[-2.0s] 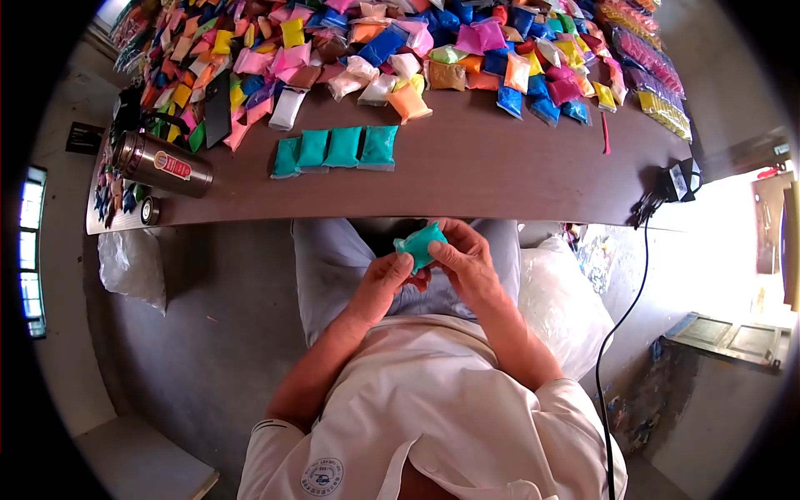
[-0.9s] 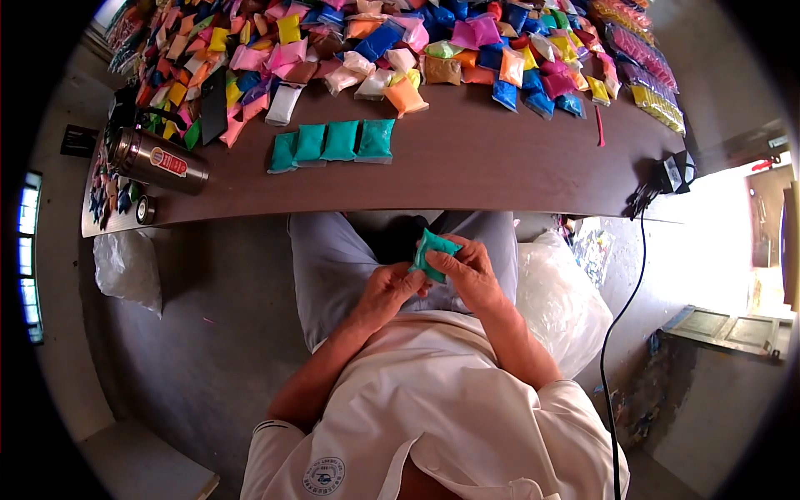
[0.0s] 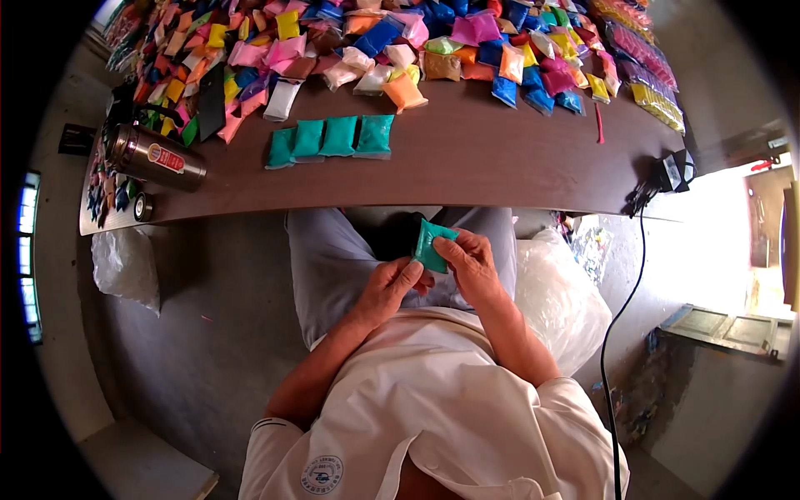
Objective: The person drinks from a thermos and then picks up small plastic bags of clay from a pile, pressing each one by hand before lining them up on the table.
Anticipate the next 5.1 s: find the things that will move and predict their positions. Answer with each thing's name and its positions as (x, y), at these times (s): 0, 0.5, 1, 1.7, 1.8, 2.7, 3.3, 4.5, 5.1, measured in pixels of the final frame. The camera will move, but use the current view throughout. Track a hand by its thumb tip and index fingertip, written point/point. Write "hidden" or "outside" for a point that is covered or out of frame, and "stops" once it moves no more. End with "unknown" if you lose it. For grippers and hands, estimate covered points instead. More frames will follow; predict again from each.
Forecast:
teal clay bag: (434, 246) (437, 247) (430, 246) (440, 255) (438, 252) (427, 244) (430, 248) (409, 137) (398, 133)
left hand: (418, 264)/(430, 277) (421, 265)/(432, 280) (414, 260)/(420, 285) (410, 261)/(425, 285) (405, 258)/(423, 281) (414, 260)/(425, 272) (415, 264)/(422, 280) (379, 244)/(385, 263) (387, 241)/(390, 259)
right hand: (442, 239)/(432, 250) (438, 236)/(432, 243) (449, 236)/(420, 238) (442, 259)/(433, 252) (427, 259)/(432, 251) (431, 250)/(427, 252) (429, 249)/(426, 251) (419, 136)/(432, 116) (400, 136)/(407, 117)

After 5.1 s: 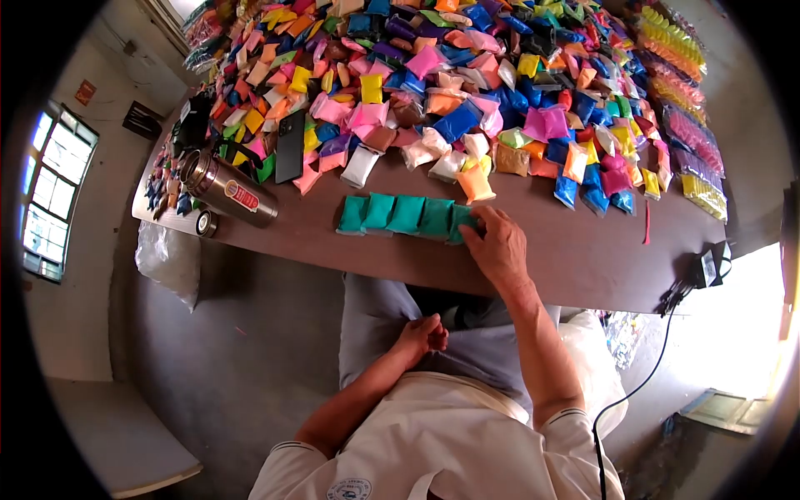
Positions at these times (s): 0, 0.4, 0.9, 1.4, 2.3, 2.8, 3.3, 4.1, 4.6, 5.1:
teal clay bag: (612, 109) (612, 109) (612, 109) (612, 108) (604, 191) (526, 331) (499, 340) (494, 346) stops
left hand: (437, 315)/(437, 331) (446, 316)/(446, 331) (506, 324)/(500, 340) (495, 319)/(489, 333) (491, 327)/(486, 337) (486, 327)/(494, 347) (490, 347)/(494, 355) (477, 349)/(484, 366) (477, 351)/(491, 357) (485, 361)/(489, 361)
right hand: (467, 229)/(476, 211) (499, 233)/(501, 227) (594, 191)/(594, 189) (622, 111)/(622, 107) (616, 182)/(608, 174) (526, 328)/(520, 326) (511, 340)/(499, 339) (512, 356)/(489, 331) (485, 353)/(492, 347) (491, 344)/(487, 344)

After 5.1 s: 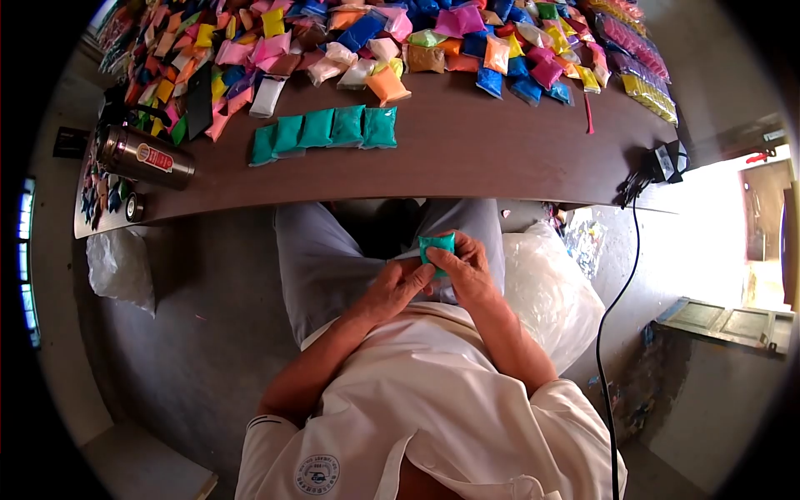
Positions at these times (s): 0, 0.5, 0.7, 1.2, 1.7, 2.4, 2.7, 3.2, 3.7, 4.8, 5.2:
teal clay bag: (438, 254) (438, 253) (437, 250) (435, 249) (437, 251) (431, 246) (433, 252) (433, 251) (434, 251) (412, 234) (406, 234)
left hand: (431, 270)/(438, 273) (433, 272)/(436, 275) (437, 272)/(436, 275) (436, 271)/(435, 276) (435, 271)/(435, 276) (431, 267)/(433, 272) (436, 272)/(433, 277) (436, 272)/(433, 280) (434, 273)/(432, 282) (419, 255)/(421, 266) (416, 254)/(417, 264)
right hand: (433, 248)/(429, 250) (446, 248)/(437, 246) (445, 247)/(438, 239) (442, 247)/(434, 242) (438, 249)/(431, 245) (439, 252)/(433, 249) (438, 250)/(436, 251) (432, 250)/(430, 252) (433, 247)/(429, 241) (411, 243)/(412, 242) (404, 244)/(413, 236)

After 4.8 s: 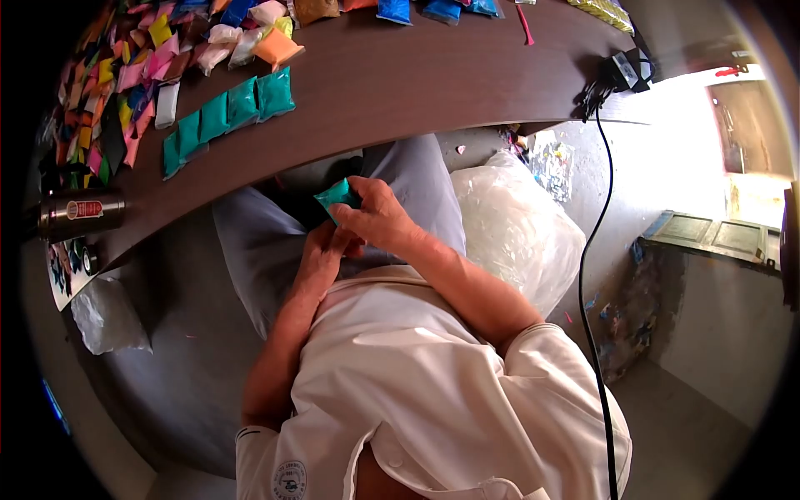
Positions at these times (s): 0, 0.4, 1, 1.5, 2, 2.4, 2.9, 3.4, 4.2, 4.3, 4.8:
teal clay bag: (336, 199) (332, 201) (346, 200) (387, 223) (385, 219) (395, 221) (416, 215) (406, 218) (408, 220) stops
left hand: (349, 220)/(358, 231) (346, 220)/(354, 230) (356, 226)/(359, 233) (383, 247)/(373, 238) (384, 245)/(374, 235) (384, 244)/(378, 234) (399, 235)/(385, 227) (389, 237)/(380, 227) stops
right hand: (335, 210)/(339, 208) (329, 212)/(340, 200) (349, 206)/(348, 208) (382, 233)/(373, 223) (377, 235)/(374, 223) (387, 239)/(381, 221) (405, 228)/(402, 213) (399, 228)/(394, 216) (405, 231)/(396, 215) (406, 231)/(396, 214) (408, 237)/(398, 219)

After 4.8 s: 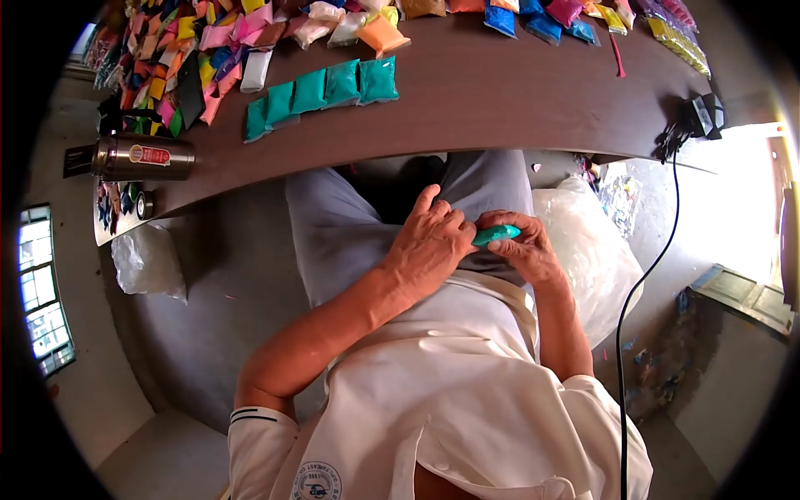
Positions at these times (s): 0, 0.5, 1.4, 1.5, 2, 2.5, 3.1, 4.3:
teal clay bag: (495, 235) (495, 236) (493, 236) (492, 234) (446, 236) (424, 250) (415, 274) hidden
left hand: (469, 245)/(461, 236) (470, 249)/(461, 238) (468, 248)/(460, 237) (467, 249)/(458, 238) (448, 260)/(442, 252) (436, 258)/(435, 245) (438, 266)/(436, 248) (458, 218)/(462, 218)
right hand: (492, 247)/(484, 227) (495, 244)/(487, 230) (495, 248)/(488, 222) (492, 247)/(487, 220) (450, 247)/(446, 232) (445, 259)/(440, 239) (435, 272)/(435, 263) (461, 246)/(460, 244)

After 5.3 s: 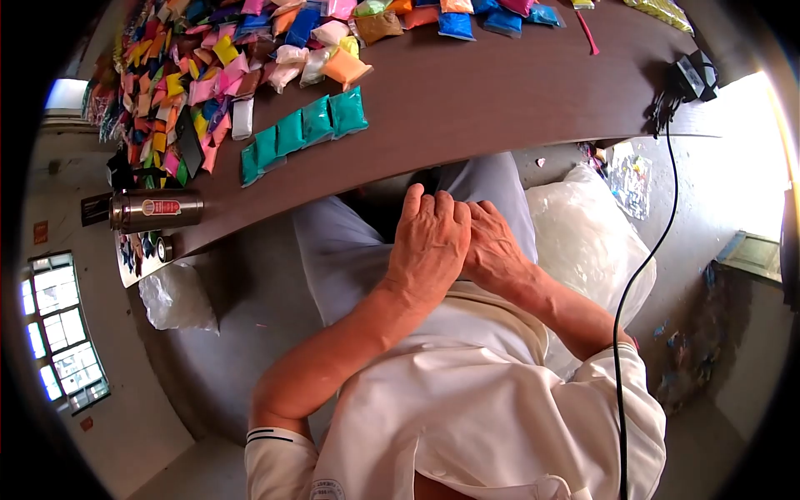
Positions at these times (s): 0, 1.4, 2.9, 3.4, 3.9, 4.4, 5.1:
left hand: (447, 224)/(451, 219) (454, 231)/(457, 222) (438, 232)/(435, 230) (442, 226)/(441, 225) (446, 226)/(449, 221) (447, 225)/(449, 218) (453, 229)/(455, 218)
right hand: (451, 244)/(448, 238) (427, 258)/(419, 231) (453, 253)/(449, 252) (453, 245)/(449, 243) (450, 239)/(448, 234) (446, 240)/(447, 233) (438, 246)/(437, 229)

